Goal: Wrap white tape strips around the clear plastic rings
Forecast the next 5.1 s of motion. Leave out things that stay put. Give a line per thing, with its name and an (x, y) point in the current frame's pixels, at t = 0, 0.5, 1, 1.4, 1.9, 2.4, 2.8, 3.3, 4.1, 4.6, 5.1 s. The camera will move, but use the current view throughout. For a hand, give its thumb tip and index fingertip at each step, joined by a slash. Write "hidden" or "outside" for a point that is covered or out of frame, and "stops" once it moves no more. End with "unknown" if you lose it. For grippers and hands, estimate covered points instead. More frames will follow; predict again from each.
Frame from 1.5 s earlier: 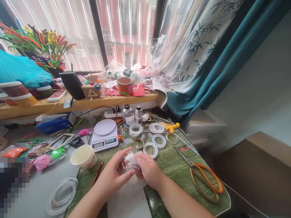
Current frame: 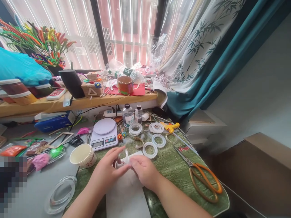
clear plastic ring: (123, 158) (124, 160) (125, 160) (125, 159) (122, 156) (124, 156) (122, 153) (115, 152) (128, 155) (122, 154) (116, 153)
white tape strip: (127, 159) (131, 157) (129, 157) (131, 153) (130, 153) (131, 152) (135, 148) (132, 146) (131, 151) (130, 150) (130, 154)
left hand: (130, 165)/(128, 149) (128, 165)/(127, 147) (128, 168)/(128, 148) (129, 166)/(130, 147) (129, 162)/(124, 147) (131, 163)/(128, 146) (125, 155)/(122, 143) (108, 147)/(119, 140) (125, 157)/(126, 142) unknown
right hand: (131, 156)/(131, 170) (132, 157)/(128, 163) (130, 160)/(125, 164) (130, 157)/(125, 160) (131, 159)/(125, 163) (133, 152)/(129, 160) (134, 151)/(133, 161) (133, 151)/(129, 155) (130, 156)/(128, 164) (129, 156)/(127, 158) (129, 157)/(125, 158)

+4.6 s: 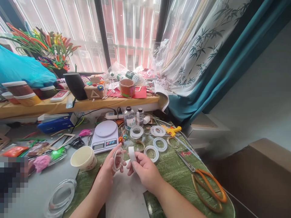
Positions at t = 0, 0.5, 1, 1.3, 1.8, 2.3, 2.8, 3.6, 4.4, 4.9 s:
clear plastic ring: (124, 158) (118, 157) (127, 168) (128, 170) (126, 161) (129, 162) (128, 159) (126, 157) (129, 165) (127, 160)
white tape strip: (132, 154) (132, 158) (131, 162) (132, 164) (128, 160) (129, 160) (130, 158) (128, 163) (130, 162) (129, 161)
right hand: (131, 160)/(128, 162) (131, 161)/(127, 162) (131, 161)/(128, 170) (131, 165)/(130, 174) (132, 167)/(136, 179) (132, 167)/(135, 178) (133, 166)/(137, 176) (129, 172)/(129, 182) (134, 164)/(132, 170) (133, 162)/(136, 173)

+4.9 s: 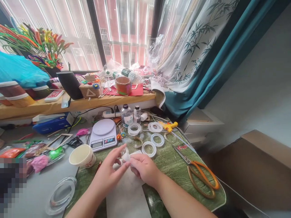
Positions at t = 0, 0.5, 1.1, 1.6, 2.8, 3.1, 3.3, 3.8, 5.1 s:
clear plastic ring: (125, 157) (124, 152) (114, 153) (127, 161) (128, 165) (129, 165) (129, 166) (128, 158) (116, 157)
white tape strip: (126, 157) (126, 156) (139, 144) (131, 154) (129, 161) (129, 158) (130, 157) (128, 159) (131, 155)
left hand: (129, 163)/(128, 146) (126, 157)/(124, 145) (108, 147)/(122, 143) (131, 166)/(132, 148) (131, 174)/(131, 152) (128, 167)/(129, 149) (128, 169)/(130, 150) (129, 161)/(129, 149) (115, 150)/(123, 146)
right hand: (131, 158)/(134, 169) (130, 160)/(136, 170) (138, 146)/(135, 148) (130, 155)/(129, 160) (131, 161)/(128, 167) (133, 166)/(125, 162) (134, 159)/(126, 162) (121, 173)/(122, 179) (129, 163)/(128, 168)

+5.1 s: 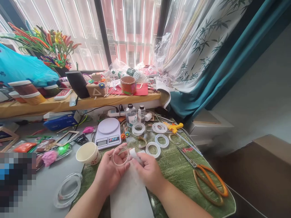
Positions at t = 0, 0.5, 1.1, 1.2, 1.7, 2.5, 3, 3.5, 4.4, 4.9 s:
clear plastic ring: (121, 156) (116, 157) (131, 163) (133, 164) (134, 162) (129, 159) (128, 160) (135, 164) (132, 161) (132, 162)
left hand: (119, 148)/(127, 145) (112, 147)/(119, 144) (133, 170)/(135, 151) (133, 172)/(135, 150) (133, 172)/(136, 149) (134, 163)/(133, 147) (131, 166)/(135, 150) (133, 173)/(137, 152) (130, 168)/(135, 149) (129, 168)/(135, 149)
right hand: (133, 162)/(132, 167) (133, 156)/(129, 159) (133, 158)/(130, 164) (135, 155)/(130, 162) (138, 151)/(132, 158) (135, 155)/(133, 167) (135, 154)/(138, 167) (133, 158)/(134, 165) (137, 154)/(130, 159) (136, 156)/(133, 165)

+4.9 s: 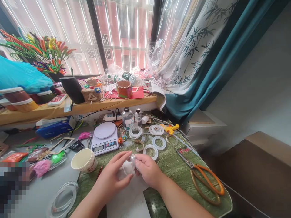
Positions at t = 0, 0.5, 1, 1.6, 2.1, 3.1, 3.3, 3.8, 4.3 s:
clear plastic ring: (130, 166) (132, 167) (130, 166) (129, 166) (132, 166) (128, 163) (130, 166) (129, 165) (135, 173)
white tape strip: (133, 160) (136, 161) (134, 160) (132, 159) (134, 159) (131, 159) (132, 160) (131, 160) (132, 169)
left hand: (127, 173)/(132, 153) (130, 173)/(135, 153) (130, 172)/(133, 152) (133, 171)/(134, 153) (132, 173)/(133, 153) (132, 168)/(130, 155) (134, 172)/(131, 157) (131, 170)/(133, 163) (136, 183)/(136, 159)
right hand: (133, 160)/(131, 169) (135, 153)/(131, 163) (136, 154)/(130, 165) (134, 156)/(131, 166) (135, 155)/(131, 163) (134, 159)/(129, 168) (131, 161)/(129, 169) (134, 161)/(130, 167) (135, 169)/(130, 176)

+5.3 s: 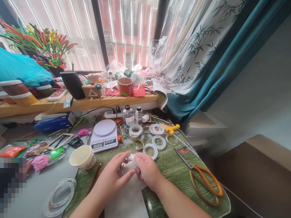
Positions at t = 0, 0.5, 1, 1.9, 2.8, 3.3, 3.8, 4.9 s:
clear plastic ring: (129, 165) (127, 161) (117, 155) (126, 163) (132, 156) (129, 156) (130, 166) (132, 166)
white tape strip: (132, 159) (130, 158) (136, 150) (136, 156) (135, 153) (135, 156) (132, 160) (132, 161)
left hand: (131, 168)/(131, 152) (130, 167)/(131, 150) (114, 149)/(121, 144) (123, 156)/(127, 155) (130, 164)/(129, 165) (131, 168)/(132, 160) (133, 172)/(131, 150) (132, 174)/(133, 152)
right hand: (133, 155)/(131, 165) (133, 155)/(130, 165) (139, 150)/(133, 155) (131, 157)/(134, 161) (135, 151)/(135, 163) (131, 156)/(131, 162) (134, 155)/(129, 166) (133, 156)/(131, 166)

